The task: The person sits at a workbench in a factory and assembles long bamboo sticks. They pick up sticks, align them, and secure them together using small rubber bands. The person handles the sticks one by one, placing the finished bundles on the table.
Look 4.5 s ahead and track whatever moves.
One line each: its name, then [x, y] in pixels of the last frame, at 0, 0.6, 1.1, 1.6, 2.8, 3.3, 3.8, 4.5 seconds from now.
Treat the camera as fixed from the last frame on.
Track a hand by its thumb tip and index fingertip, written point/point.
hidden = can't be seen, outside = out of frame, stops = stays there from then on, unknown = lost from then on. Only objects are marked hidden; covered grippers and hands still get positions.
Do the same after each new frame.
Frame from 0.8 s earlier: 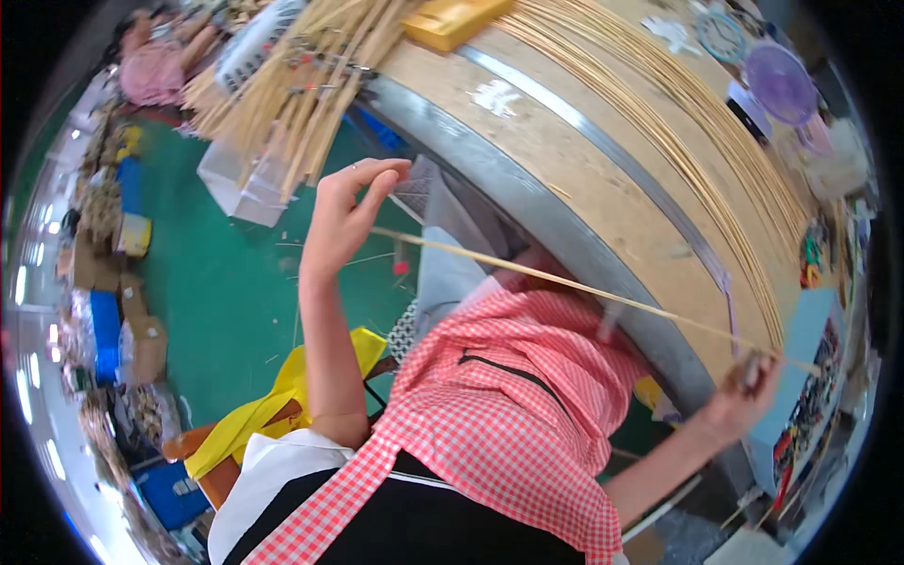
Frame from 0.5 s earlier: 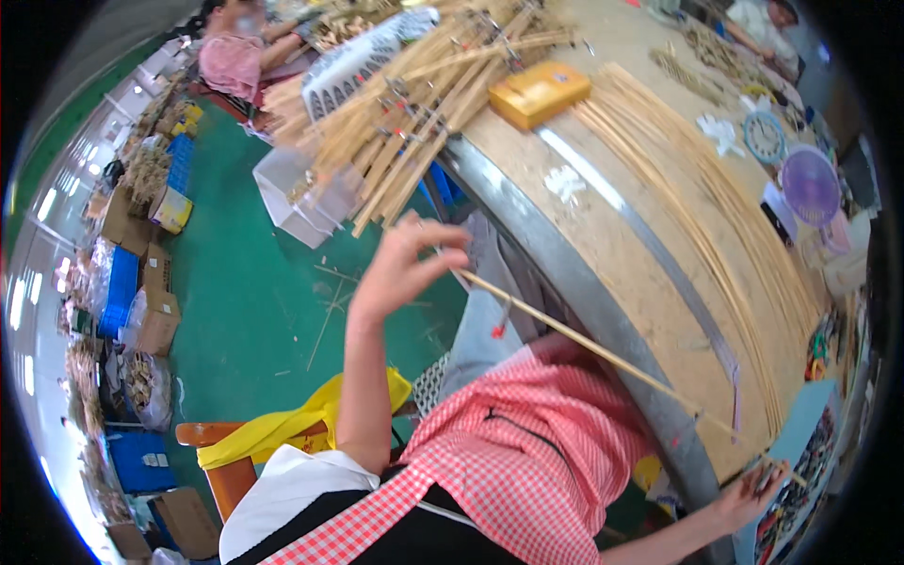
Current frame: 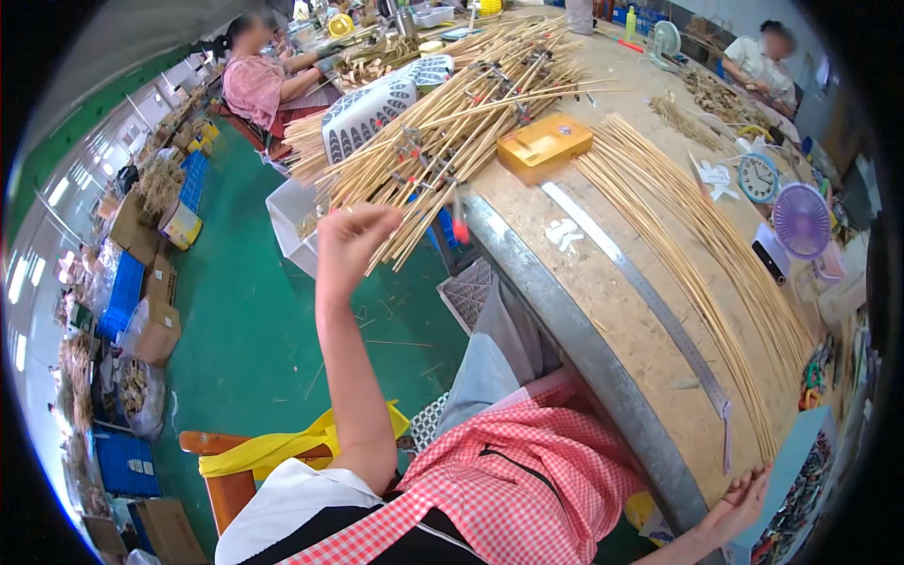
left hand: [396, 221]/[396, 213] [432, 127]/[428, 106] unknown
right hand: [765, 476]/[769, 459] [754, 461]/[759, 447] [755, 473]/[770, 450] outside [735, 438]/[734, 427] [771, 336]/[775, 331] [773, 333]/[775, 331] [752, 425]/[750, 427]

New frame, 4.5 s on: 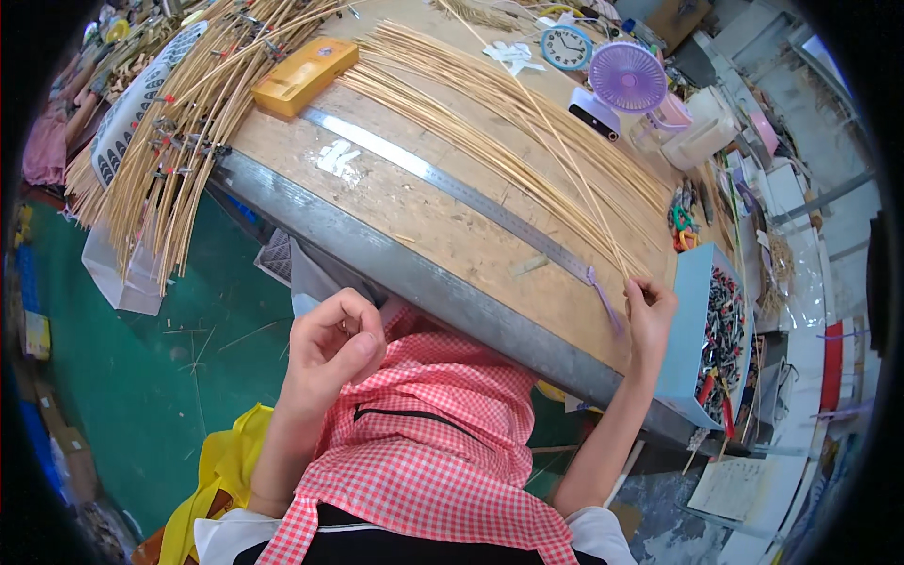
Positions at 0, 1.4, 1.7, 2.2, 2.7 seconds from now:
pair of long bamboo sticks: [548, 130] [278, 247] [283, 242] [279, 262] [285, 272]
left hand: [375, 338]/[372, 336] [313, 268]/[324, 259] [312, 267]/[323, 256] [298, 273]/[310, 268] [300, 282]/[313, 280]
right hand: [630, 281]/[628, 283] [469, 351]/[466, 340] [468, 356]/[464, 341] [470, 359]/[459, 343] [580, 227]/[581, 224]

